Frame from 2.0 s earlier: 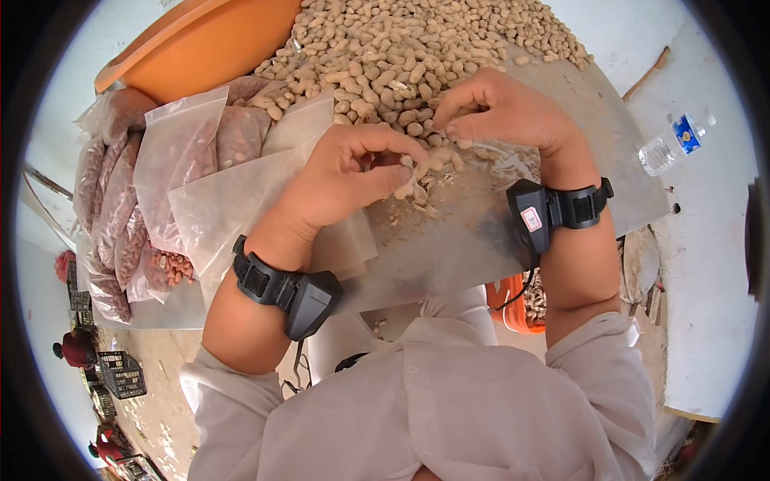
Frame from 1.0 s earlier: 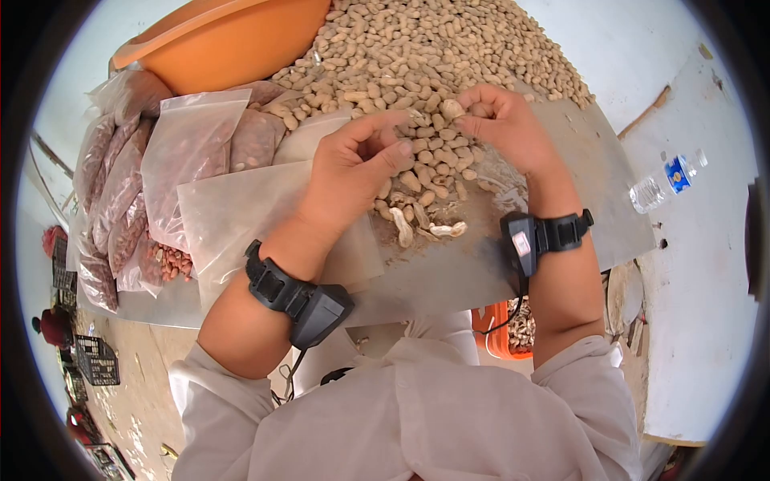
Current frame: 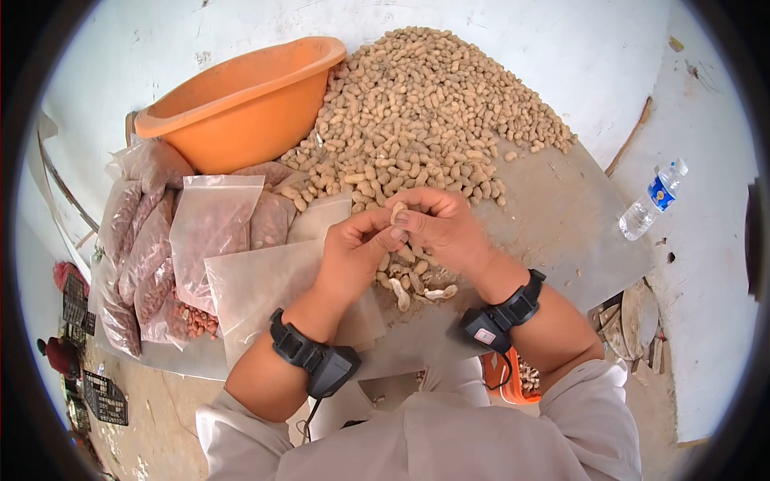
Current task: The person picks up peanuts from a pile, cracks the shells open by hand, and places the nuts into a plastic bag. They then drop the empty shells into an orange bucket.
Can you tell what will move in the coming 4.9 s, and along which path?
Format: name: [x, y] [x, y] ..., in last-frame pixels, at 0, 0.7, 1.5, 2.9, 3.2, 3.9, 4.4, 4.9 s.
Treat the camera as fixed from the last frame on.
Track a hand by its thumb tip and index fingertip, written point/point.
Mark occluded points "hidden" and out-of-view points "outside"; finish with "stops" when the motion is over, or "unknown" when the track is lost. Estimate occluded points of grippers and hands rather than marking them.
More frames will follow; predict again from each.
peanut pod: [398, 213] [395, 222] [385, 217] [428, 281] [424, 284] hidden hidden hidden
peanut pod: hidden hidden hidden hidden [413, 218] [398, 220] [389, 222] [393, 223]
left hand: [399, 231]/[404, 216] [405, 223]/[409, 209] [381, 211]/[384, 230] [423, 288]/[424, 274] [421, 297]/[420, 282] [398, 234]/[402, 219] [394, 227]/[395, 232] [402, 232]/[397, 235]
right hand: [400, 216]/[386, 208] [395, 216]/[384, 228] [389, 226]/[371, 209] [424, 218]/[424, 209] [413, 224]/[413, 215] [404, 206]/[404, 209] [389, 224]/[371, 209] [396, 216]/[374, 210]

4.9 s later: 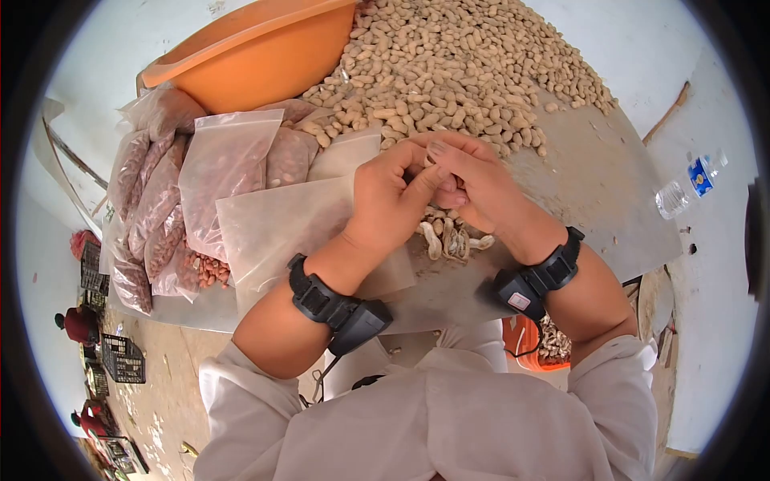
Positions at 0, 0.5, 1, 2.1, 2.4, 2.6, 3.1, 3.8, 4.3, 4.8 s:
peanut pod: hidden hidden hidden hidden hidden hidden hidden [494, 161] [446, 151] [422, 137]
handful of red peanut kernels: hidden hidden hidden [454, 174] [456, 174] [454, 172] hidden hidden [480, 147] hidden
left hand: [440, 169]/[435, 172] [442, 171]/[444, 170] [430, 149]/[442, 151] [437, 169]/[433, 151] [437, 166]/[430, 146] [437, 165]/[428, 144] [446, 185]/[441, 179] [443, 178]/[440, 163] [437, 160]/[436, 149] [420, 153]/[421, 147]
right hand: [435, 149]/[409, 142] [444, 147]/[416, 144] [461, 154]/[440, 142] [444, 143]/[440, 165] [444, 146]/[441, 164] [443, 144]/[435, 157] [518, 102]/[510, 101] [503, 175]/[500, 162] [449, 166]/[450, 150] [445, 141]/[414, 137]

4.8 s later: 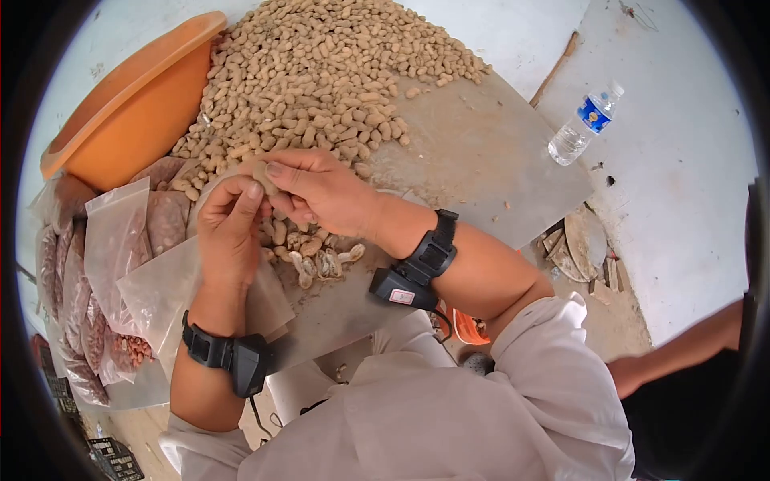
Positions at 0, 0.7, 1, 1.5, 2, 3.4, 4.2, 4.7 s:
peanut pod: [260, 172] [279, 177] [277, 176] [288, 162] [285, 163] [315, 200] stops
left hand: [256, 190]/[259, 183] [262, 191]/[271, 195] [258, 188]/[271, 191] [251, 180]/[266, 167] [274, 198]/[273, 166] [304, 237]/[310, 206] [297, 218]/[302, 196] [298, 214]/[300, 194]
right hand: [270, 173]/[246, 177] [253, 198]/[241, 176] [255, 195]/[245, 183] [267, 175]/[261, 166] [281, 162]/[276, 179] [442, 159]/[424, 158] [564, 249]/[558, 248] [563, 242]/[558, 242]

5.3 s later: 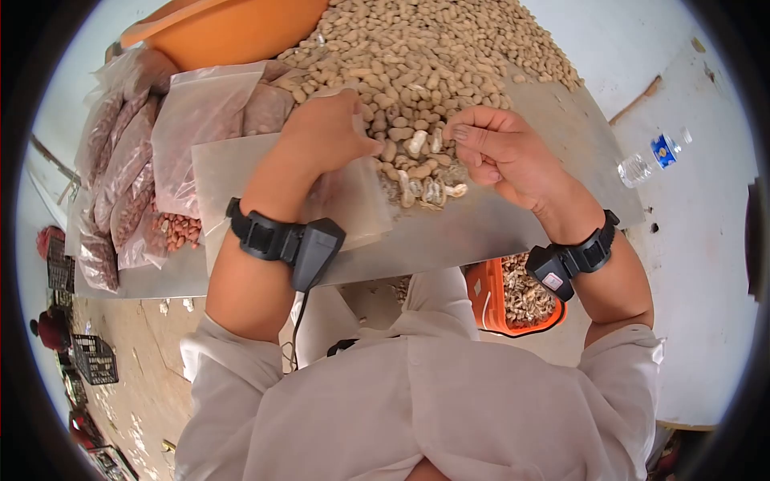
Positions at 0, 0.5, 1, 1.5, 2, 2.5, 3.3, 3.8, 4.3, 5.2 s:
clear plastic zip bag with a few kernels: [346, 186] [347, 183] [327, 178] [332, 172] [351, 187] [356, 193] stops
handful of empty peanut shells: [428, 190] [428, 190] [428, 190] [428, 190] [428, 190] [428, 190] [445, 212] [443, 207] [461, 201] [607, 272]
left hand: [374, 145]/[354, 113] [359, 139]/[366, 122] [343, 116]/[359, 98] [344, 110]/[354, 99] [388, 129]/[391, 124] [391, 130]/[392, 126] [389, 125]/[388, 124] [391, 126]/[391, 125] [396, 130]/[393, 129] [398, 130]/[401, 125]
right hand: [461, 132]/[453, 138] [401, 119]/[390, 126] [359, 106]/[355, 119] [420, 119]/[417, 104] [439, 163]/[410, 140] [447, 153]/[429, 141] [437, 227]/[432, 194] [430, 220]/[429, 189] [454, 200]/[458, 192] [602, 264]/[605, 272]

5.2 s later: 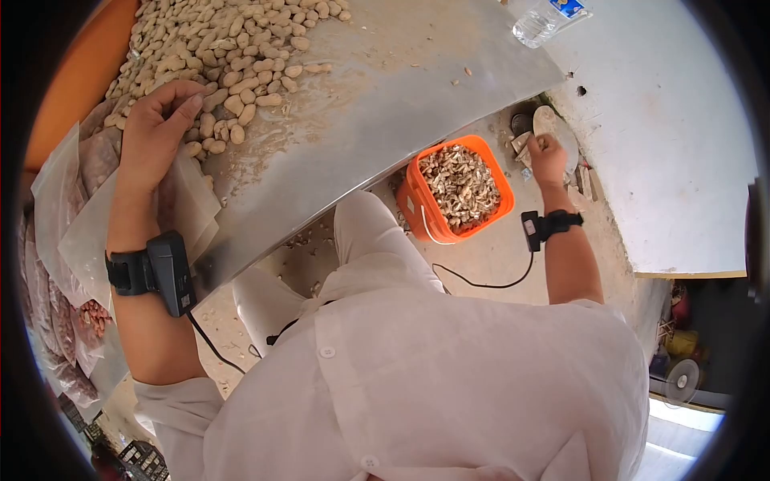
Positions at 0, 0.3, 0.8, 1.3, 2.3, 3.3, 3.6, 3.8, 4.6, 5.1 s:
left hand: [198, 101]/[203, 93] [198, 100]/[204, 91] [184, 89]/[190, 69] [170, 89]/[172, 70] [160, 84]/[162, 69] [171, 71]/[176, 62] [182, 73]/[185, 69] [181, 72]/[186, 67] [184, 65]/[192, 59] [176, 64]/[182, 61]
right hand: [530, 137]/[537, 145] [508, 155]/[511, 160] [563, 110]/[560, 103] [259, 28]/[242, 24] [231, 29]/[237, 22] [186, 65]/[181, 64] [191, 71]/[192, 75] [194, 72]/[192, 75] [200, 58]/[195, 73] [193, 54]/[180, 62]

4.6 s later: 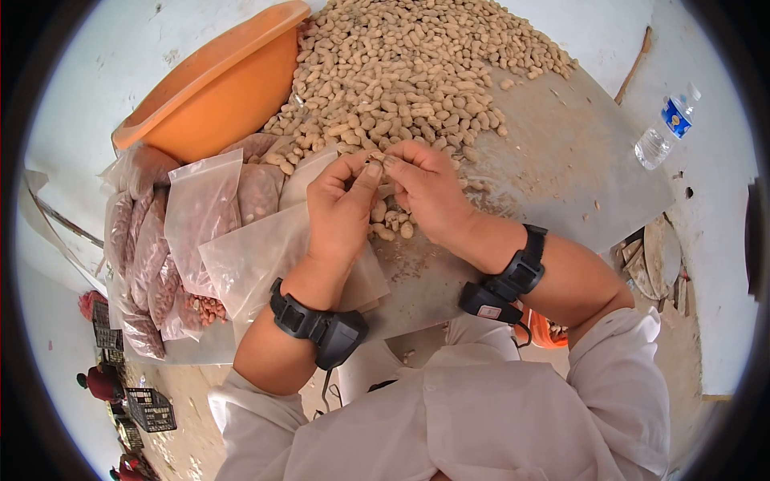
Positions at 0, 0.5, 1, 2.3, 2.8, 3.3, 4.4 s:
peanut pod: [377, 156] [377, 155] [371, 155] [390, 149] [383, 159] [318, 155] [367, 155]
left hand: [376, 163]/[382, 158] [368, 158]/[373, 157] [376, 167]/[375, 174] [377, 170]/[379, 155] [367, 164]/[378, 144] [313, 163]/[318, 140] [365, 158]/[370, 152]
right hand: [389, 161]/[382, 170] [385, 156]/[370, 156] [383, 159]/[371, 146] [400, 147]/[394, 155] [396, 146]/[385, 155] [408, 135]/[402, 130] [380, 159]/[369, 154]

